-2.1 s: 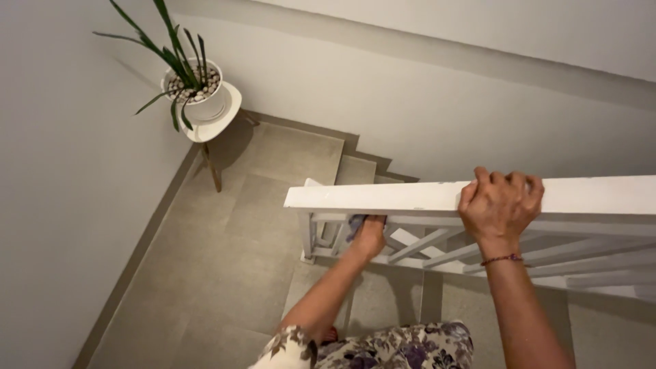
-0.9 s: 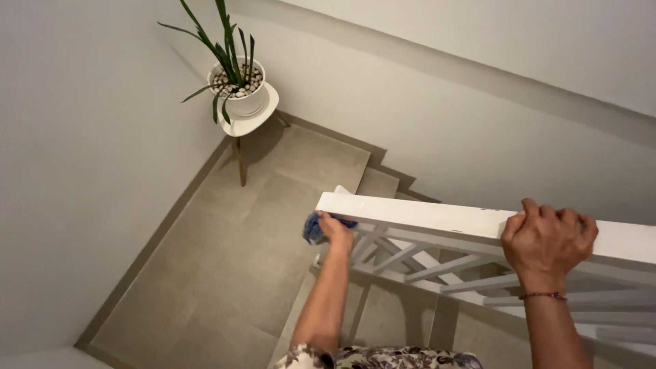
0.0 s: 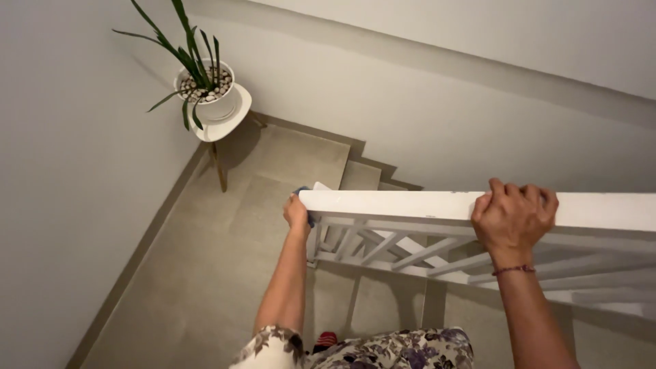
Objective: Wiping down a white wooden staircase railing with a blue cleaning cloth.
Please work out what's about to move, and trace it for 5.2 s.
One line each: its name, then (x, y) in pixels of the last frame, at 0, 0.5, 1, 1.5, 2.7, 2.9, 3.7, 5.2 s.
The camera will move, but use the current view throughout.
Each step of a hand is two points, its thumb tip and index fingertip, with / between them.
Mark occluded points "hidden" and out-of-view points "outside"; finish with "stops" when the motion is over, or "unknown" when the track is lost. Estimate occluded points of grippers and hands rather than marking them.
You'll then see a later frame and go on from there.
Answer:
blue cleaning cloth: (306, 205) (317, 227) (368, 240) (380, 266) outside (422, 356) (496, 230) (465, 244)
left hand: (292, 194)/(298, 196) (297, 223)/(307, 217) (345, 228)/(361, 224) (368, 236)/(376, 243) outside/(431, 366) (422, 313)/(424, 290) (494, 206)/(501, 168) (504, 210)/(509, 174)
right hand: (491, 193)/(494, 186) (497, 194)/(498, 188) (498, 188)/(500, 183) (493, 183)/(497, 174) outside outside/(434, 363) (503, 227)/(527, 228) (480, 244)/(479, 236)

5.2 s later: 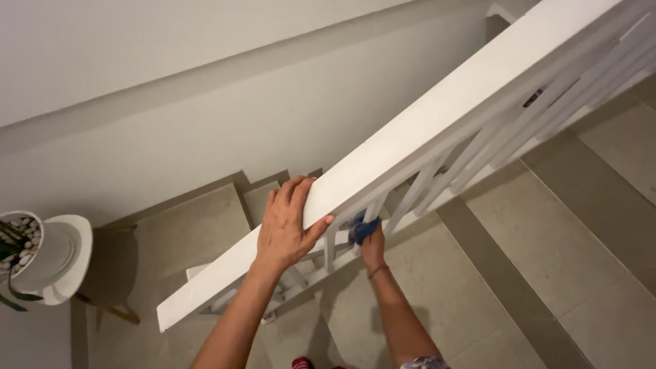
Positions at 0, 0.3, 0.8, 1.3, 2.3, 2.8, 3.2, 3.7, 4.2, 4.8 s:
blue cleaning cloth: (363, 229) (371, 211) (367, 217) (358, 224) (395, 189) (373, 214) (377, 210) (370, 229) (399, 195) (369, 239)
left hand: (331, 216)/(312, 180) (329, 217)/(310, 181) (327, 218)/(308, 183) (326, 216)/(305, 178) (354, 195)/(333, 153) (355, 195)/(332, 154) (358, 190)/(335, 153) (362, 191)/(340, 151) (366, 191)/(346, 153) (370, 187)/(351, 149)
right hand: (373, 220)/(369, 212) (378, 209)/(377, 197) (371, 215)/(374, 200) (364, 219)/(377, 207) (394, 179)/(411, 164) (374, 217)/(392, 206) (384, 214)/(399, 201) (373, 225)/(370, 222) (410, 187)/(399, 181) (370, 236)/(373, 230)

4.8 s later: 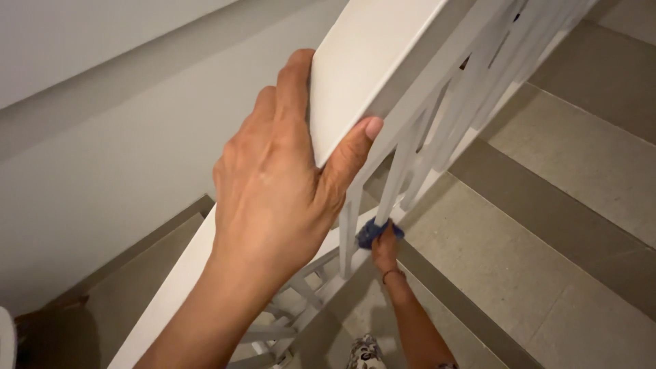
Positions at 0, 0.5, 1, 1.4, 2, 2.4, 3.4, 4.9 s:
blue cleaning cloth: (375, 233) (379, 200) (379, 207) (379, 237) (388, 197) (379, 247) (385, 233) (393, 226)
left hand: (376, 119)/(305, 48) (379, 125)/(302, 51) (390, 116)/(313, 40) (395, 122)/(313, 50) (396, 119)/(318, 45) (398, 127)/(317, 52) (396, 121)/(317, 45) (389, 125)/(317, 50)
right hand: (376, 229)/(377, 220) (389, 203)/(397, 181) (377, 214)/(398, 194) (385, 232)/(387, 213) (381, 198)/(399, 179) (383, 237)/(380, 230) (372, 250)/(371, 239) (393, 234)/(388, 215)

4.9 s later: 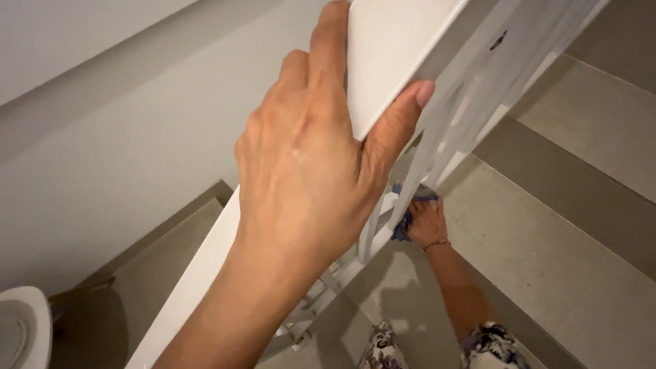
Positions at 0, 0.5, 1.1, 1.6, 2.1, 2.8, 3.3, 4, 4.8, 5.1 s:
blue cleaning cloth: (410, 210) (411, 211) (444, 180) (408, 231) (396, 242) (381, 257) (383, 255) (385, 254) (407, 182) (399, 188)
left hand: (425, 88)/outside (428, 83)/outside (427, 98)/(334, 11) (427, 95)/(340, 8) (420, 90)/(332, 6) (434, 85)/(358, 40) (448, 71)/(366, 51) (450, 78)/outside (440, 84)/(349, 9) (443, 68)/(360, 28)
right hand: (410, 218)/(405, 198) (413, 214)/(407, 197) (451, 185)/(457, 163) (419, 226)/(417, 216) (395, 248)/(391, 232) (378, 262)/(369, 244) (382, 259)/(383, 231) (380, 262)/(381, 248) (382, 213)/(417, 159) (372, 188)/(400, 143)

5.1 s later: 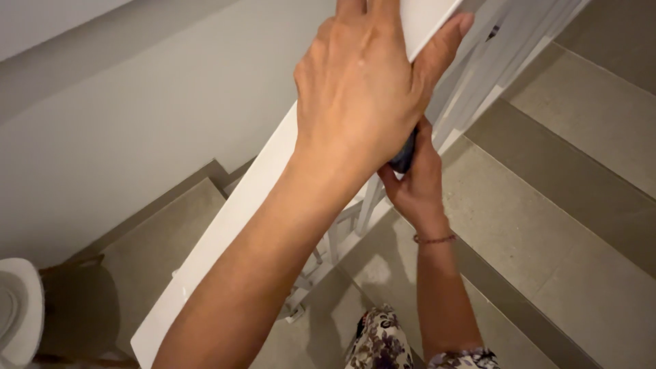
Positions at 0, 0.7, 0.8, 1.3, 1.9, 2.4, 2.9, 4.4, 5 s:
blue cleaning cloth: (405, 154) (376, 200) (375, 203) (407, 155) (379, 208) (395, 210) (381, 225) (373, 239) (374, 203)
left hand: (466, 21)/outside (380, 148)/(298, 25) (337, 181)/(263, 83) (311, 210)/(275, 164) (303, 182)/(265, 140) (301, 180)/(264, 139) (306, 175)/(268, 133) (314, 179)/(279, 136) (312, 213)/(276, 170)
right hand: (379, 154)/(409, 111) (372, 200)/(387, 186) (373, 204)/(385, 191) (391, 155)/(410, 138) (377, 213)/(389, 199) (387, 216)/(396, 200) (380, 241)/(377, 219) (365, 256)/(364, 232) (368, 220)/(361, 207)

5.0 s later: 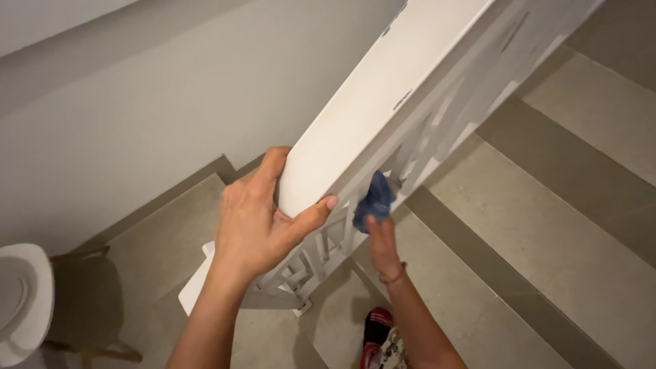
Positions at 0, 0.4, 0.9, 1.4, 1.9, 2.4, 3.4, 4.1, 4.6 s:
blue cleaning cloth: (375, 202) (356, 228) (367, 191) (365, 214) (370, 242) (373, 243) (381, 181) (333, 212) (322, 208)
left hand: (333, 200)/(300, 161) (333, 212)/(297, 158) (328, 201)/(292, 165) (330, 192)/(295, 154) (339, 178)/(303, 142) (337, 174)/(305, 138) (331, 197)/(293, 158) (333, 199)/(294, 147) (309, 185)/(273, 129)
right hand: (369, 217)/(362, 205) (349, 229)/(359, 212) (355, 202)/(365, 174) (347, 209)/(367, 194) (358, 249)/(366, 235) (366, 255)/(365, 245) (336, 215)/(357, 175) (324, 234)/(319, 224) (348, 201)/(337, 182)

